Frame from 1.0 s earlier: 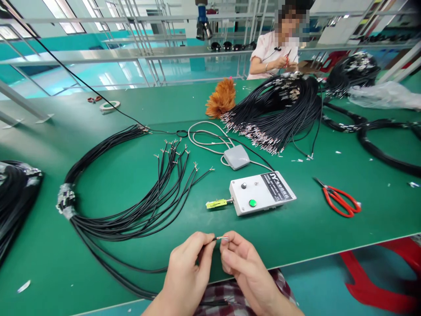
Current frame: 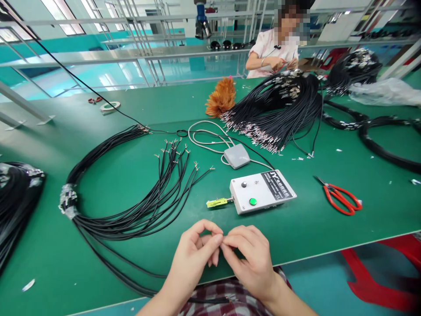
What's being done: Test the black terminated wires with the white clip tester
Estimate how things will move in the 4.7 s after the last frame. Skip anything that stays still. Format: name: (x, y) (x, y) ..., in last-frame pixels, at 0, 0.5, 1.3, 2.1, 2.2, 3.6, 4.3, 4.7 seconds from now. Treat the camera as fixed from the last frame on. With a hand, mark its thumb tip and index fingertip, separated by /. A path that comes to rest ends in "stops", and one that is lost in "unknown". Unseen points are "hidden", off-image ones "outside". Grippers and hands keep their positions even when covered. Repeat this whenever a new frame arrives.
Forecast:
black terminated wire: (138, 267) (140, 265) (138, 260) (131, 280) (132, 279) (130, 268) (131, 267) (127, 237)
left hand: (225, 233)/(220, 237) (211, 229)/(209, 234) (214, 232)/(213, 220) (206, 229)/(207, 234) (207, 231)/(210, 238) (206, 204)/(204, 210) (205, 203)/(204, 208) (191, 204)/(189, 210)
right hand: (224, 242)/(221, 249) (227, 232)/(225, 230) (212, 231)/(212, 240) (221, 232)/(218, 227) (215, 232)/(215, 230) (221, 200)/(222, 205) (265, 214)/(260, 214) (260, 214)/(255, 215)

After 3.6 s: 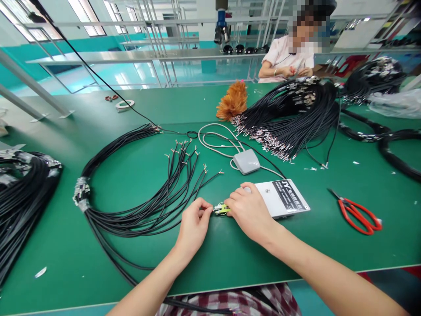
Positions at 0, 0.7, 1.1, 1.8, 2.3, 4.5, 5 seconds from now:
black terminated wire: (138, 267) (139, 266) (137, 235) (135, 235) (150, 234) hidden hidden
black terminated wire: hidden hidden hidden hidden hidden (120, 262) (141, 254)
black terminated wire: hidden hidden hidden hidden hidden (114, 270) (142, 268)
left hand: (214, 208)/(212, 214) (213, 207)/(212, 212) (199, 207)/(197, 213) (191, 207)/(194, 204) (218, 213)/(222, 207) unknown
right hand: (229, 205)/(230, 211) (277, 225)/(271, 225) (270, 225)/(266, 226) (230, 212)/(230, 209) (232, 204)/(230, 210) (231, 247)/(222, 241) (232, 276)/(222, 245)

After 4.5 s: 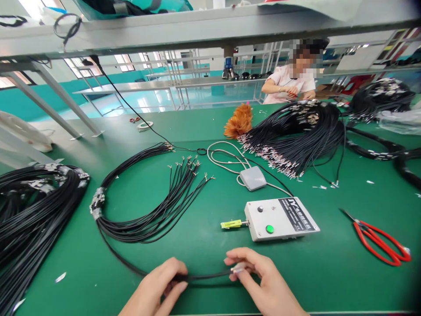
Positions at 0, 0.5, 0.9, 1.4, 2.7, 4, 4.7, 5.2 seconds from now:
black terminated wire: (135, 269) (153, 263) (158, 265) (153, 271) (153, 268) (154, 260) (152, 269) (153, 282)
black terminated wire: (135, 271) (149, 279) stops
right hand: (238, 266)/(228, 258) (239, 299)/(229, 264) (246, 256)/(240, 261) (238, 259)/(235, 257) (230, 262)/(230, 263) (235, 287)/(233, 290) (227, 279)/(232, 287) (234, 263)/(234, 272)

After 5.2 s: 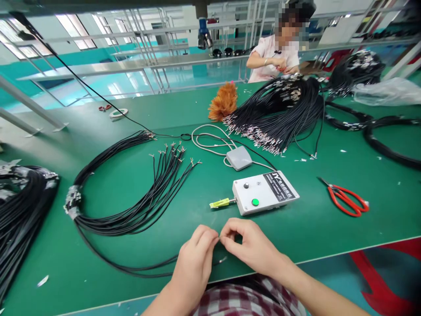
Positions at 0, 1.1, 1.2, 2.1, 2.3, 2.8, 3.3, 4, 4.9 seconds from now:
black terminated wire: (141, 269) (134, 264) (134, 263) (139, 256) (138, 255) (142, 254) (151, 237) (163, 214) (163, 214)
black terminated wire: (138, 275) (138, 275) (138, 275) (138, 275) (138, 275) (138, 275) (138, 275) (136, 262) (140, 258)
left hand: (213, 237)/(218, 246) (203, 207)/(203, 213) (204, 206)/(204, 212) (208, 203)/(208, 209) (207, 202)/(209, 209) (203, 204)/(205, 211) (174, 186)/(173, 180) (216, 246)/(223, 259) (214, 240)/(207, 270)
right hand: (223, 237)/(223, 245) (227, 204)/(222, 202) (226, 202)/(224, 205) (224, 202)/(224, 205) (229, 202)/(225, 196) (265, 217)/(258, 221) (249, 243)/(239, 242) (226, 237)/(222, 244) (215, 235)/(214, 242)

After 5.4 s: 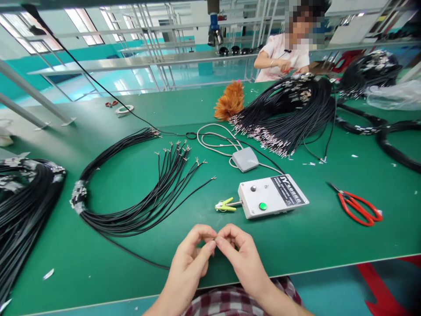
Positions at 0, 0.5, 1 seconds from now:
left hand: (217, 237)/(216, 237) (218, 231)/(217, 244) (220, 225)/(214, 239)
right hand: (215, 236)/(218, 247) (233, 233)/(230, 234) (226, 229)/(223, 231)

